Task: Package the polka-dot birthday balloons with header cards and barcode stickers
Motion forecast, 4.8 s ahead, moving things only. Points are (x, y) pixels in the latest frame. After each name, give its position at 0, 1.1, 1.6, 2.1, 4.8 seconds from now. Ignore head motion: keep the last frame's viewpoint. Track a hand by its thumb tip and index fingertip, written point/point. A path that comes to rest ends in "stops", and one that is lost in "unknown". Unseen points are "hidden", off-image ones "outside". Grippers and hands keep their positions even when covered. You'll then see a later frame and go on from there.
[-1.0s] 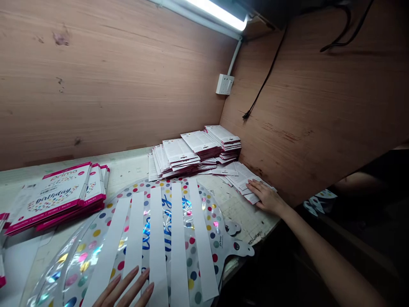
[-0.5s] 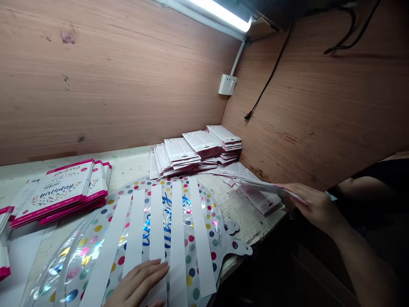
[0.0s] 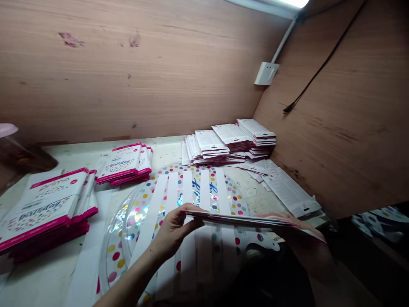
stack of pink-edged birthday balloon packets: (249, 222) (222, 219) (227, 223) (236, 233) hidden
single pink-edged balloon packet: hidden (267, 172) (265, 168) (238, 219) hidden
left hand: (202, 219)/(205, 215) (202, 226)/(204, 224) (206, 229)/(209, 229) (205, 227)/(199, 217) unknown
right hand: (280, 231)/(275, 223) (274, 179)/(265, 177) (258, 175)/(259, 173) unknown

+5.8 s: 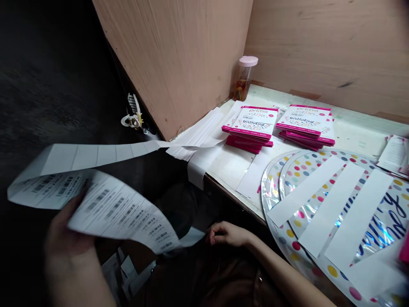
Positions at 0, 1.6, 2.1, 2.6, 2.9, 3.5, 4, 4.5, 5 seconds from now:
long strip of barcode labels: (115, 209) (114, 205) (159, 191) (154, 205) (220, 237) (210, 208) (217, 205) (229, 186) (224, 186)
right hand: (210, 243)/(211, 244) (192, 240)/(189, 234) (183, 169)/(170, 174) (211, 238)/(205, 235) (221, 221)/(208, 220) (230, 217)/(223, 209) (239, 225)/(231, 221) (210, 213)/(211, 218) (226, 206)/(235, 199)

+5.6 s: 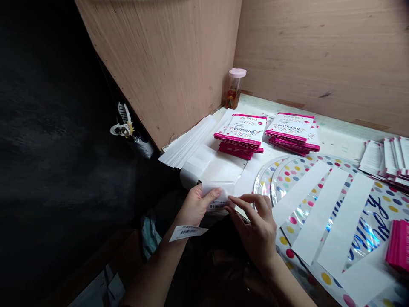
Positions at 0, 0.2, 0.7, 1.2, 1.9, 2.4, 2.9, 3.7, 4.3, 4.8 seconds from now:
long strip of barcode labels: (218, 194) (216, 196) (214, 186) (215, 187) (217, 195) (218, 196) (218, 193) (217, 189) (220, 192) (211, 175)
barcode sticker: (188, 232) (190, 234) (183, 208) (184, 212) (183, 226) (180, 219) (182, 221) (184, 224) (187, 224) (180, 178)
barcode sticker: hidden (218, 205) (198, 255) (182, 236) (177, 250) (177, 244) (178, 246) (179, 248) (181, 247) (181, 205)
barcode sticker: hidden hidden hidden hidden (217, 195) (215, 208) (202, 206) (194, 203) (196, 201) (183, 156)
barcode sticker: hidden hidden hidden hidden hidden hidden hidden hidden (220, 200) (179, 236)
left hand: (223, 188)/(225, 187) (224, 190)/(223, 186) (216, 174)/(215, 173) (216, 172)/(215, 172) (222, 183)/(221, 181) (221, 185)/(220, 180) unknown
right hand: (234, 205)/(232, 199) (234, 207)/(231, 204) (213, 245)/(223, 254) (223, 211)/(229, 204) (235, 200)/(232, 190) (235, 215)/(229, 217) (203, 199)/(218, 193) (231, 200)/(230, 195) (233, 206)/(225, 203) (179, 239)/(196, 238)

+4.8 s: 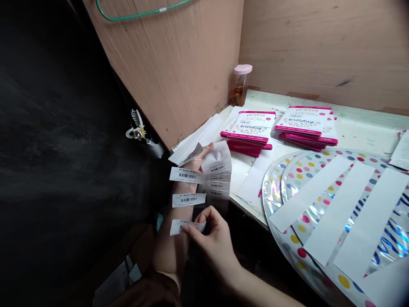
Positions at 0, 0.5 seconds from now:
barcode sticker: (187, 175) (183, 185)
barcode sticker: (189, 200) (182, 208)
barcode sticker: (190, 154) (187, 165)
barcode sticker: (187, 227) (178, 230)
left hand: (215, 143)/(210, 142) (219, 149)/(216, 152)
right hand: (187, 230)/(203, 230) (232, 182)/(235, 174)

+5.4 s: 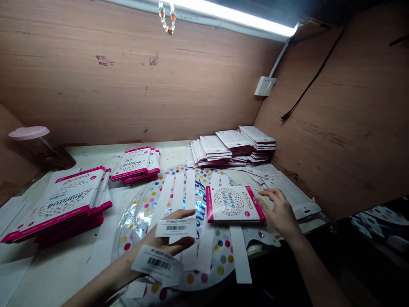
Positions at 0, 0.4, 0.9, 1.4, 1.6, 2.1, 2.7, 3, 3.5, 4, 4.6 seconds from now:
barcode sticker: (157, 264) (214, 224) (211, 228) (209, 226) (208, 223) (208, 217) (207, 224) (207, 223) (208, 219) stops
barcode sticker: (176, 228) (224, 209) (222, 215) (222, 212) (220, 208) (220, 203) (220, 211) (220, 210) (220, 203) (220, 205) (221, 206)
white paper band: (238, 243) (238, 243) (237, 239) (237, 243) (243, 242) (233, 208) (233, 212) (234, 209) (235, 209) stops
left hand: (191, 237)/(195, 213) (230, 225)/(234, 209) (228, 227)/(233, 210) (225, 224)/(230, 202) (224, 227)/(230, 194) (224, 224)/(229, 187) (221, 227)/(232, 195) (226, 229)/(229, 206) (223, 227)/(228, 192) (224, 228)/(231, 196) (225, 228)/(233, 205)
right hand: (254, 195)/(256, 192) (223, 174)/(223, 172) (235, 195)/(231, 196) (255, 249)/(243, 243) (255, 240)/(246, 238) (232, 195)/(236, 197) (232, 194)/(234, 195) (232, 194)/(234, 195) (234, 191)/(235, 193) (231, 193)/(234, 195) (227, 191)/(223, 190)

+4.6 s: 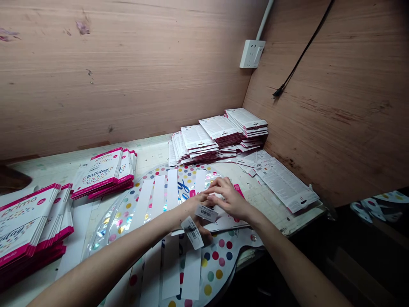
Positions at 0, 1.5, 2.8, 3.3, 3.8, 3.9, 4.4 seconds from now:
stack of pink-edged birthday balloon packets: (221, 211) (219, 212) hidden hidden (88, 164) stops
barcode sticker: (192, 232) (193, 233) hidden hidden (142, 231) (146, 231) (144, 237)
barcode sticker: (206, 212) (218, 198) hidden hidden hidden hidden hidden
white paper band: (223, 219) (220, 215) hidden hidden (88, 164) stops
right hand: (210, 196)/(206, 195) (217, 188)/(222, 178) unknown

